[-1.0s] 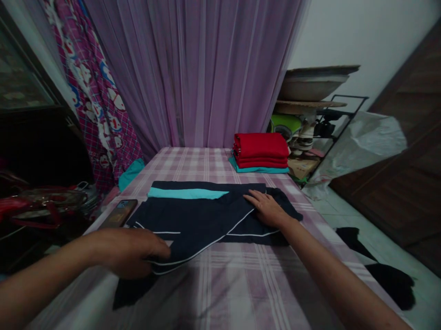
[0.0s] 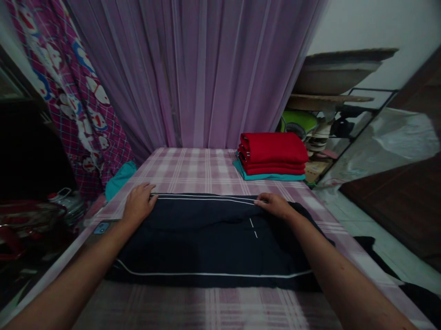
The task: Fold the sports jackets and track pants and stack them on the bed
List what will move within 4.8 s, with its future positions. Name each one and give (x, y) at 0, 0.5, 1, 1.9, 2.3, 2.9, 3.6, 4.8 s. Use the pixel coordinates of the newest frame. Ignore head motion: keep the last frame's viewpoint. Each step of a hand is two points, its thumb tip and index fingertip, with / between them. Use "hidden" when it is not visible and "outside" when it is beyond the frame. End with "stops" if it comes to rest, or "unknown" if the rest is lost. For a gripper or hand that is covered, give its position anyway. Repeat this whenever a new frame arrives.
navy sports jacket with turquoise and white trim: (210, 238) (216, 243) (216, 249) (212, 242) (212, 242) (212, 242) (212, 242) (214, 237)
left hand: (158, 195)/(156, 187) (190, 222)/(201, 216) (188, 233)/(192, 221) (194, 230)/(191, 211) (193, 214)/(192, 201) (175, 203)/(169, 193) stops
right hand: (253, 201)/(256, 203) (258, 215)/(250, 212) (255, 214)/(247, 211) (233, 198)/(234, 187) (239, 203)/(243, 195) (261, 200)/(268, 193) (226, 216)/(228, 203) (308, 211)/(297, 204)

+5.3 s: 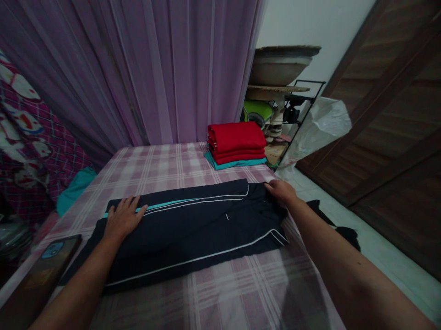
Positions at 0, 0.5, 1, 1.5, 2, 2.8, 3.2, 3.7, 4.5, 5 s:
navy sports jacket with turquoise and white trim: (189, 230) (188, 230) (188, 232) (190, 228) (190, 228) (188, 229) (175, 224) (160, 220) (184, 215) (182, 222)
left hand: (144, 206)/(138, 197) (144, 206)/(138, 196) (145, 205)/(138, 196) (145, 206)/(139, 197) (128, 215)/(126, 203) (127, 214)/(130, 196) (111, 227)/(111, 220) (104, 239)/(104, 238) (150, 272)/(155, 256) (125, 294)/(143, 267)
right hand: (264, 185)/(267, 189) (272, 193)/(275, 195) (260, 188)/(261, 178) (222, 197)/(224, 187) (222, 197)/(224, 188) (261, 196)/(265, 197) (225, 146)/(227, 144) (196, 169)/(199, 164) (215, 230)/(218, 207) (236, 265)/(216, 246)

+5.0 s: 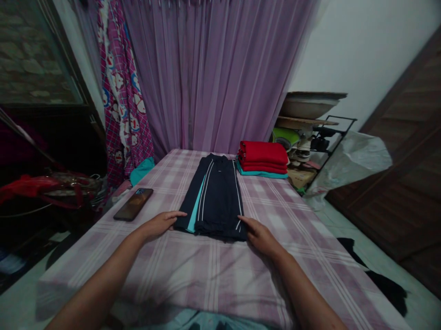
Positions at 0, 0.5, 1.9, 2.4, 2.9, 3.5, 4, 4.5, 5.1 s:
left hand: (179, 219)/(186, 215) (175, 223)/(183, 219) (201, 184)/(200, 175) (208, 197)/(208, 188) (195, 212)/(197, 197) (186, 210)/(190, 206) (187, 208)/(191, 210) (205, 203)/(204, 200) (208, 202)/(204, 193)
right hand: (248, 233)/(235, 217) (246, 228)/(242, 225) (232, 183)/(234, 175) (219, 196)/(220, 188) (234, 216)/(231, 202) (240, 217)/(234, 207) (245, 217)/(233, 208) (238, 203)/(237, 194) (221, 195)/(221, 185)

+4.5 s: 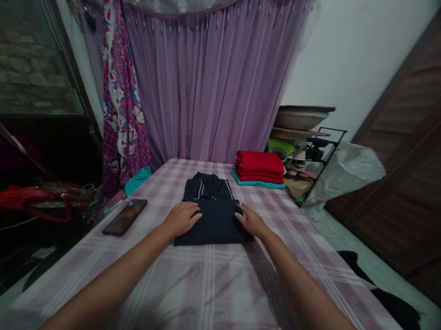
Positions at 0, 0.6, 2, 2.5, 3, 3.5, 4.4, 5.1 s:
left hand: (200, 215)/(199, 211) (204, 214)/(200, 204) (201, 186)/(198, 182) (200, 187)/(194, 183) (202, 220)/(206, 210) (181, 244)/(189, 230) (187, 182)/(183, 180) (204, 191)/(203, 187)
right hand: (235, 214)/(234, 205) (217, 205)/(218, 195) (215, 209)/(215, 200) (215, 208)/(215, 199) (224, 208)/(221, 198) (248, 241)/(238, 225) (231, 188)/(239, 179) (213, 194)/(215, 188)

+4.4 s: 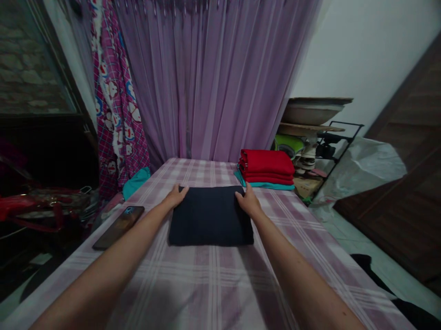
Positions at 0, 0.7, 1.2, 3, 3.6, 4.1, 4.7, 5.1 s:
navy sports jacket with turquoise and white trim: (211, 215) (212, 215) (212, 215) (210, 218) (262, 195) (267, 202) (258, 204) (258, 204)
left hand: (186, 187)/(182, 184) (206, 196)/(205, 191) (204, 201)/(203, 196) unknown
right hand: (237, 192)/(245, 182) (216, 199)/(219, 192) (213, 205)/(215, 197) (236, 217)/(241, 220) (287, 193)/(292, 194) (281, 190)/(284, 183) (255, 161)/(257, 161) (249, 154)/(253, 157)

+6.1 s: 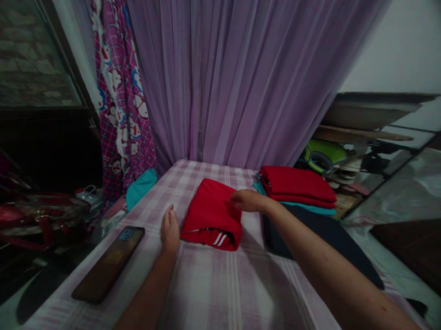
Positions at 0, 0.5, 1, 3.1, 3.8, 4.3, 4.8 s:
navy sports jacket with turquoise and white trim: (322, 237) (322, 237) (322, 237) (322, 237) (318, 239) (334, 242) (399, 210)
red, white and navy sports jacket: (212, 215) (216, 217) (250, 233) (210, 220) (200, 216) (196, 216) (196, 216)
left hand: (170, 212)/(172, 205) (173, 212)/(176, 206) (204, 228)/(204, 222) (194, 234)/(181, 246) (229, 244)/(225, 240) (277, 229)/(266, 235) (294, 211)/(286, 200)
right hand: (231, 207)/(227, 205) (215, 195)/(217, 195) (272, 242)/(270, 213) (287, 209)/(279, 199) (341, 242)/(349, 245) (338, 243)/(351, 254) (384, 215)/(396, 213)

